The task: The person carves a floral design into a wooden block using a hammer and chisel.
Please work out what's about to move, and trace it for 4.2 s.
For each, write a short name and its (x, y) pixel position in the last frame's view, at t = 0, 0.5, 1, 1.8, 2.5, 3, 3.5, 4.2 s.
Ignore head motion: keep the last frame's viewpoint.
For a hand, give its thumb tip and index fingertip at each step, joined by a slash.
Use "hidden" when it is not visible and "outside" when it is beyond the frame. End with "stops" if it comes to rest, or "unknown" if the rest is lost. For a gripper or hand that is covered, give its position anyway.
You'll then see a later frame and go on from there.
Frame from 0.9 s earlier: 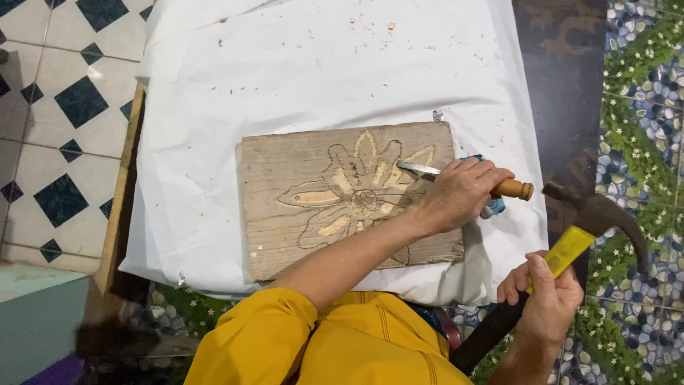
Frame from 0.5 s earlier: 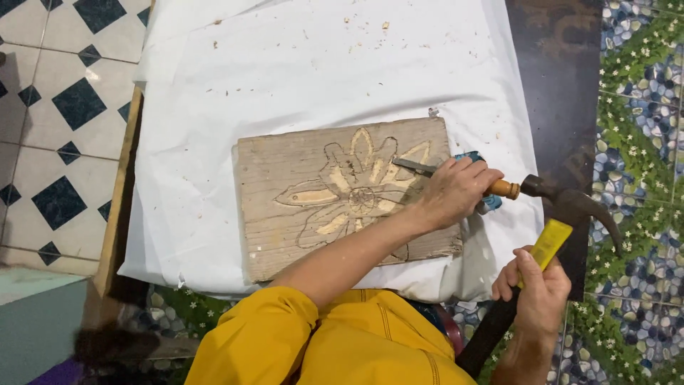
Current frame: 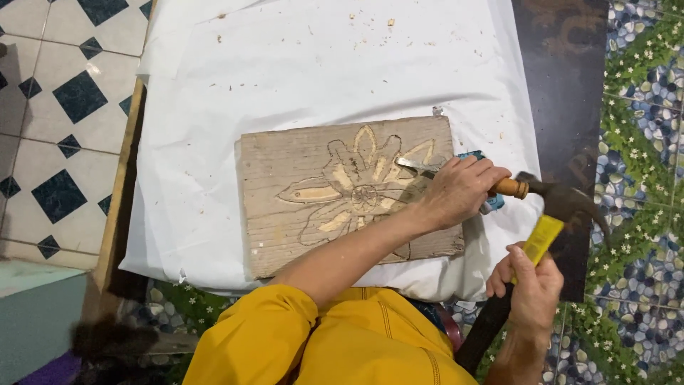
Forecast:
claw hammer with yellow and black handle: (532, 251) (548, 255) (544, 255) (518, 236) (471, 168) (397, 145) (401, 129) (420, 148)
wooden-handled chisel: (463, 176) (468, 179) (471, 179) (394, 119) (369, 131) (357, 131) (344, 125) (351, 134)
left hand: (487, 184)/(504, 175) (496, 184)/(512, 178) (507, 200)/(518, 174) (415, 114)/(418, 102) (386, 122)/(383, 121) (369, 125)/(369, 116) (345, 104)/(344, 105) (351, 111)/(345, 105)
right hand: (514, 248)/(510, 252) (529, 250)/(522, 256) (521, 251)/(520, 258) (500, 237)/(494, 239) (440, 189)/(446, 173) (388, 160)/(403, 160) (390, 152)/(395, 145) (403, 168)/(405, 157)

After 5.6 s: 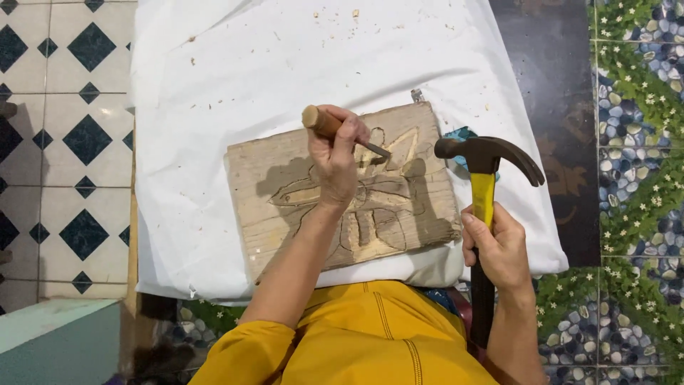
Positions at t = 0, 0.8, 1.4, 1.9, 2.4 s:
wooden-handled chisel: (348, 135) (353, 140) (383, 139) (391, 131) (404, 116)
left hand: (351, 117)/(349, 119) (367, 127)/(368, 123) (407, 136)/(405, 128) (425, 134)/(409, 119) (425, 121)/(432, 87)

